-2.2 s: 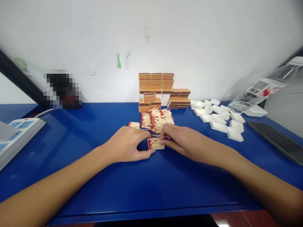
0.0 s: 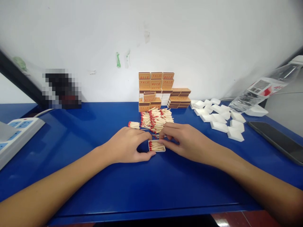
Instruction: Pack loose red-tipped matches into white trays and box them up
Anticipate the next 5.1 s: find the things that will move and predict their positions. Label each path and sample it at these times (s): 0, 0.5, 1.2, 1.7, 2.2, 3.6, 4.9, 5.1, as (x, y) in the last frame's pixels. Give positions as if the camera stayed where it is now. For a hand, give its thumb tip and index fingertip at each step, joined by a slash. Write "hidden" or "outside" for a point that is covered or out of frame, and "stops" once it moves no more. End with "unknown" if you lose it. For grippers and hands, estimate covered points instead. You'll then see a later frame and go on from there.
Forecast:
pinch of red-tipped matches: hidden (160, 137) (155, 144) (155, 145) hidden hidden hidden hidden
right hand: (161, 140)/(163, 143) (165, 136)/(168, 139) (159, 145)/(161, 148) (159, 147)/(155, 149) (161, 145)/(157, 146) (161, 142)/(163, 145) (162, 134)/(166, 136) (163, 134)/(167, 136)

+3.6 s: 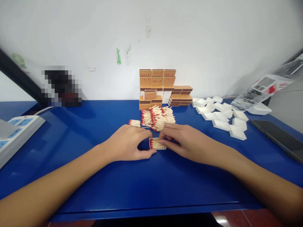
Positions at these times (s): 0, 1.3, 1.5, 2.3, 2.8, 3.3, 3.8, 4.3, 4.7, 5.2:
pinch of red-tipped matches: hidden (159, 132) (159, 132) (157, 138) (156, 140) hidden hidden hidden hidden hidden
right hand: (162, 140)/(164, 144) (163, 133)/(167, 134) (164, 132)/(168, 135) (162, 138)/(165, 141) (160, 139)/(163, 142) (163, 136)/(166, 139) (162, 136)/(164, 140) (160, 140)/(164, 143) (161, 139)/(162, 142) (161, 138)/(164, 141)

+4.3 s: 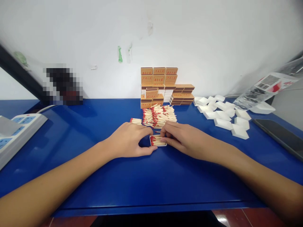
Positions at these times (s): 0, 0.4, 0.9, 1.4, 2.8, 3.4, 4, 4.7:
right hand: (161, 138)/(165, 141) (162, 137)/(163, 140) (163, 137)/(166, 139) (165, 139)/(154, 143) (160, 140)/(164, 142) stops

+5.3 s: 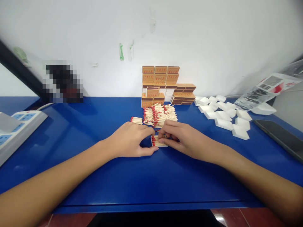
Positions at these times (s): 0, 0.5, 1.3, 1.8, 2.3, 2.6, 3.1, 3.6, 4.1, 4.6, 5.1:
white tray filled with matches: (159, 141) (159, 141) (158, 142) (160, 141) (161, 140) (161, 137) (161, 137) (161, 137) (161, 137) (171, 117) (171, 116)
orange matchbox sleeve: (189, 95) (189, 95) (189, 95) (189, 95) (189, 95) (189, 95) (188, 94) (201, 86) (157, 115) (154, 114) (154, 117)
left hand: (156, 147)/(150, 139) (157, 147)/(150, 141) (157, 147)/(148, 141) (156, 147)/(152, 139) (156, 145)/(153, 137) (157, 143)/(154, 136) (157, 141)/(154, 129) (152, 122)/(152, 109) (150, 123)/(150, 114) (147, 122)/(148, 113) (147, 125)/(148, 116)
right hand: (161, 140)/(162, 141) (160, 142)/(160, 143) (160, 139)/(162, 142) (167, 126)/(167, 129) (187, 103)/(187, 106) (202, 95)/(202, 99) (189, 94)/(191, 98) (199, 88)/(208, 94) (165, 131)/(168, 128) (174, 125)/(174, 116) (176, 123)/(172, 114)

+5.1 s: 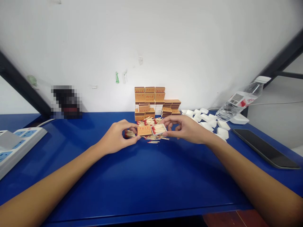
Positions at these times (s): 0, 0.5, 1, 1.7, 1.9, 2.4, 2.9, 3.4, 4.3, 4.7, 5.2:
white tray filled with matches: (159, 129) (159, 129) (159, 126) (154, 128) (153, 126) hidden hidden hidden hidden hidden hidden
orange matchbox sleeve: (144, 131) (145, 132) (147, 130) (147, 129) (146, 126) (139, 119) (129, 111) stops
left hand: (139, 137)/(140, 130) (140, 139)/(142, 130) (141, 136)/(142, 129) (143, 135)/(143, 123) (143, 134)/(142, 122) (135, 124)/(134, 115) (128, 116)/(128, 113) (130, 112)/(128, 109) (127, 128)/(129, 126) (128, 130)/(130, 127) (130, 130)/(131, 129)
right hand: (163, 135)/(160, 127) (162, 134)/(159, 126) (161, 131)/(159, 125) (155, 135)/(152, 123) (152, 137)/(148, 120) (153, 141)/(150, 118) (163, 126)/(159, 126) (165, 124)/(161, 126) (169, 113)/(172, 107) (194, 127)/(195, 122) (196, 130)/(196, 124)

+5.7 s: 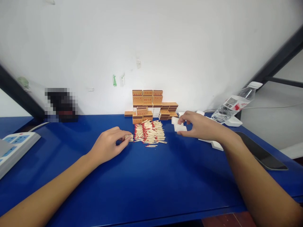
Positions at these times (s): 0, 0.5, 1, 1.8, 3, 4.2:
white matchbox tray: (176, 121) (179, 132) (145, 159) stops
white matchbox tray: (180, 128) (185, 138) (153, 170) (180, 140) stops
pinch of red-tipped matches: hidden hidden hidden hidden (162, 135) (145, 159)
left hand: (129, 137)/(133, 136) (131, 140)/(135, 138) (141, 160)/(144, 146) (141, 164)/(143, 156) stops
right hand: (178, 132)/(179, 126) (184, 144)/(184, 137) (158, 181)/(153, 162) (174, 138)/(177, 134) (162, 136)/(167, 139) (150, 158)/(150, 160)

